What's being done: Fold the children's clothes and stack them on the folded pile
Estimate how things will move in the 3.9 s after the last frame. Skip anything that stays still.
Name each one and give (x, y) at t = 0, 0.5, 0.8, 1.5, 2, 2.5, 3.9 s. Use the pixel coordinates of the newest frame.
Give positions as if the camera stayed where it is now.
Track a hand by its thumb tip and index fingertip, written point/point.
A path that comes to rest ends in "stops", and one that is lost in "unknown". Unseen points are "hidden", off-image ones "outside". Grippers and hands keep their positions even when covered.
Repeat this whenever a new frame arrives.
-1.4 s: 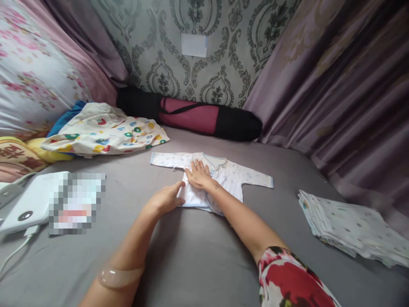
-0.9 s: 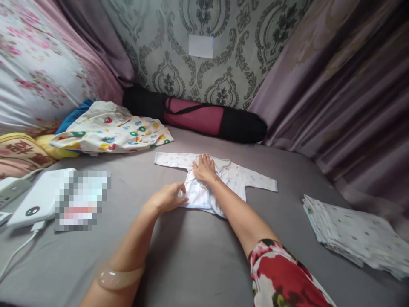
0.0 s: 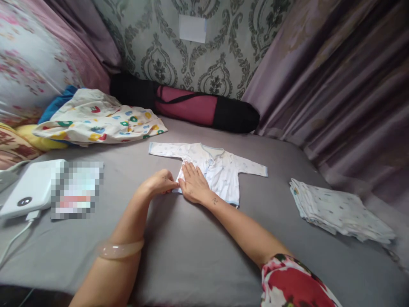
left hand: (180, 185)/(172, 191) (192, 175)/(193, 178) (204, 181)/(200, 184) (201, 181)/(198, 182) (200, 180)/(198, 180) (216, 157)/(217, 155) (232, 165)/(232, 159)
right hand: (179, 181)/(183, 166) (206, 176)/(213, 164) (214, 171)/(215, 165) (214, 178)/(218, 167) (206, 207)/(205, 190) (229, 161)/(228, 154) (266, 167)/(264, 166)

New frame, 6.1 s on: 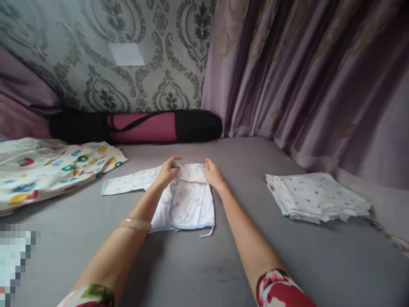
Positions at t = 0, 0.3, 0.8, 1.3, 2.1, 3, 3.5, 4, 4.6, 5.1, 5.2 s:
left hand: (179, 168)/(181, 159) (176, 171)/(180, 166) (165, 176)/(166, 170) (144, 188)/(147, 184) (122, 182)/(126, 180) (105, 174)/(108, 176) (112, 172)/(105, 179) (113, 162)/(110, 165) (143, 153)/(138, 157) (154, 155)/(160, 158) (154, 162)/(159, 160)
right hand: (207, 164)/(204, 159) (195, 175)/(199, 166) (195, 174)/(200, 165) (186, 175)/(192, 166) (163, 174)/(165, 169) (147, 176)/(156, 168) (144, 177)/(151, 167) (150, 179)/(155, 169) (155, 170)/(153, 167) (185, 157)/(174, 168) (179, 164)/(175, 168)

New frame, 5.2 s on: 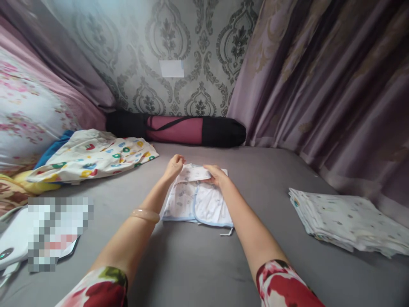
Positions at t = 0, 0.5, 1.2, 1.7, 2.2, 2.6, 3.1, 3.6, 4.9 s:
left hand: (182, 160)/(186, 159) (193, 175)/(189, 168) (199, 181)/(199, 172) (189, 211)/(193, 194) (175, 212)/(178, 195) (162, 207)/(164, 197) (164, 209)/(164, 204) (195, 211)/(197, 194) (173, 214)/(177, 201)
right hand: (203, 165)/(199, 169) (210, 174)/(209, 170) (204, 181)/(202, 172) (200, 213)/(196, 198) (225, 211)/(216, 204) (228, 238)/(226, 242) (224, 221)/(216, 217) (205, 215)/(201, 199) (232, 221)/(226, 205)

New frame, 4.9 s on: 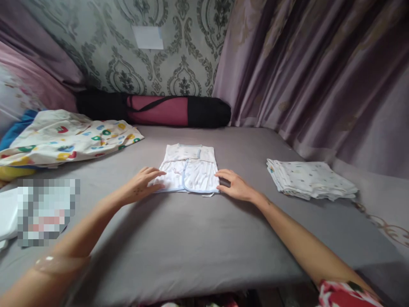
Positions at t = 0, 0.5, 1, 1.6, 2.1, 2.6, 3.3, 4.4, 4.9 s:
white baby shirt with blue trim: (189, 170) (188, 169) (188, 168) (189, 163) (192, 154) (192, 155) (190, 153) (189, 155) (186, 155)
left hand: (164, 185)/(167, 175) (156, 194)/(162, 193) (156, 192)/(165, 192) (159, 174)/(163, 173) (167, 144)/(170, 144) (169, 145)/(169, 148) (188, 154)/(188, 149) (175, 152)/(175, 147) (165, 150)/(167, 146)
right hand: (218, 187)/(213, 175) (220, 193)/(212, 193) (220, 192)/(212, 194) (219, 178)/(213, 177) (215, 147)/(212, 144) (214, 148)/(213, 147) (189, 154)/(188, 147) (202, 152)/(203, 146) (199, 150)/(202, 145)

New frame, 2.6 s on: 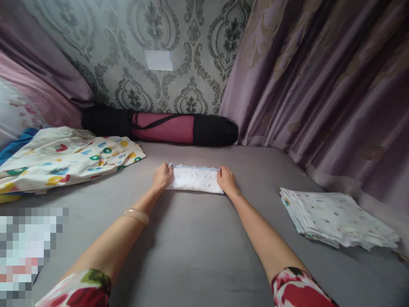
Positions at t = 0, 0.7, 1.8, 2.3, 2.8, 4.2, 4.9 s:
left hand: (171, 166)/(170, 169) (191, 179)/(191, 171) (176, 176)/(177, 169) (166, 173)/(168, 167) (159, 174)/(163, 173) (189, 179)/(189, 169) (186, 174)/(185, 166)
right hand: (219, 171)/(218, 169) (192, 179)/(191, 170) (207, 176)/(207, 168) (203, 174)/(206, 167) (185, 177)/(187, 169) (190, 179)/(190, 170) (201, 176)/(203, 168)

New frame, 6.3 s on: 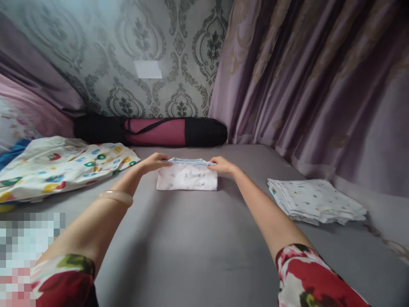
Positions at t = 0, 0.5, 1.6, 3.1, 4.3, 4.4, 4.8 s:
white baby shirt with blue trim: (187, 176) (192, 206) (190, 203) (192, 207) (188, 206) stops
left hand: (172, 164)/(170, 165) (157, 213)/(166, 210) (190, 203)/(188, 190) (150, 195)/(158, 190) (172, 211)/(176, 198) (171, 211)/(176, 198) (161, 202)/(155, 202)
right hand: (209, 167)/(208, 168) (230, 207)/(217, 208) (193, 205)/(192, 190) (154, 204)/(159, 190) (198, 202)/(202, 189) (200, 203)/(203, 190) (225, 200)/(225, 208)

